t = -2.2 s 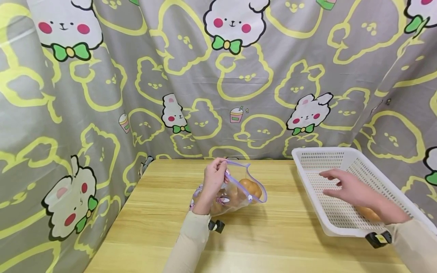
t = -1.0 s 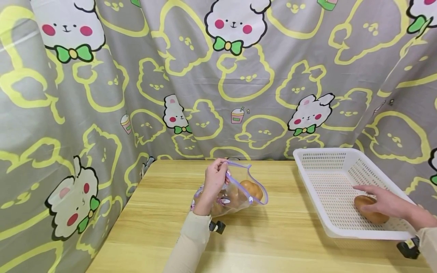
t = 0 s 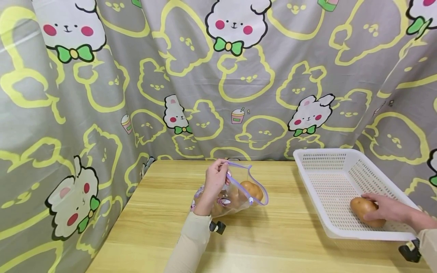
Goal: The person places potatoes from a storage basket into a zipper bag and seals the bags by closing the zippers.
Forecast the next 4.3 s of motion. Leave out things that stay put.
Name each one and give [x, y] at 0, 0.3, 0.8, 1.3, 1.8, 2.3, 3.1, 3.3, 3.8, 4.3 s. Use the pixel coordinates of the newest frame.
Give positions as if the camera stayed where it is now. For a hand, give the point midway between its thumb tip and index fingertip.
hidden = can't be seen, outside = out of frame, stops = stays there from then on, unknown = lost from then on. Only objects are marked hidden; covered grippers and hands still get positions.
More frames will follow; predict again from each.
brown potato: [367, 212] [366, 214] [363, 205] [350, 196] [327, 187] [305, 182] [276, 181] [268, 181] [256, 182] [250, 181]
right hand: [366, 207] [363, 209] [360, 203] [348, 196] [325, 188] [303, 184] [273, 180] [266, 180] [253, 181] [250, 178]

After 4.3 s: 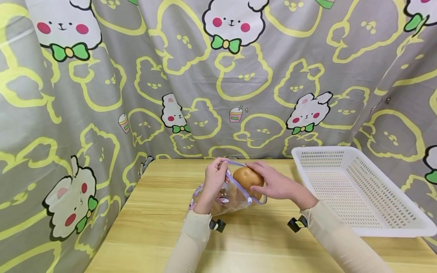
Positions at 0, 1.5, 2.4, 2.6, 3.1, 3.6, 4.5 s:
clear printed zipper bag with purple seal: [229, 194] [228, 194] [229, 190] [229, 188] [231, 188] [235, 185] [243, 179]
left hand: [229, 163] [228, 162] [225, 156] [223, 154] [219, 151] [211, 153] [209, 160]
right hand: [248, 177] [248, 179] [246, 194] [247, 188] [254, 173] [258, 164] [277, 150]

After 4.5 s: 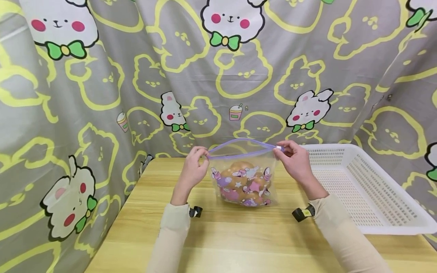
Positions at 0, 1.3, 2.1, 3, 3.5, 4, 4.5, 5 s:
clear printed zipper bag with purple seal: [242, 177] [242, 186] [241, 183] [245, 186] [244, 185] [245, 186] [245, 187] [245, 190]
left hand: [208, 159] [254, 157] [277, 155] [268, 156] [258, 157] [235, 158] [217, 161] [204, 165]
right hand: [277, 149] [282, 156] [280, 155] [284, 155] [284, 155] [285, 156] [287, 158] [290, 163]

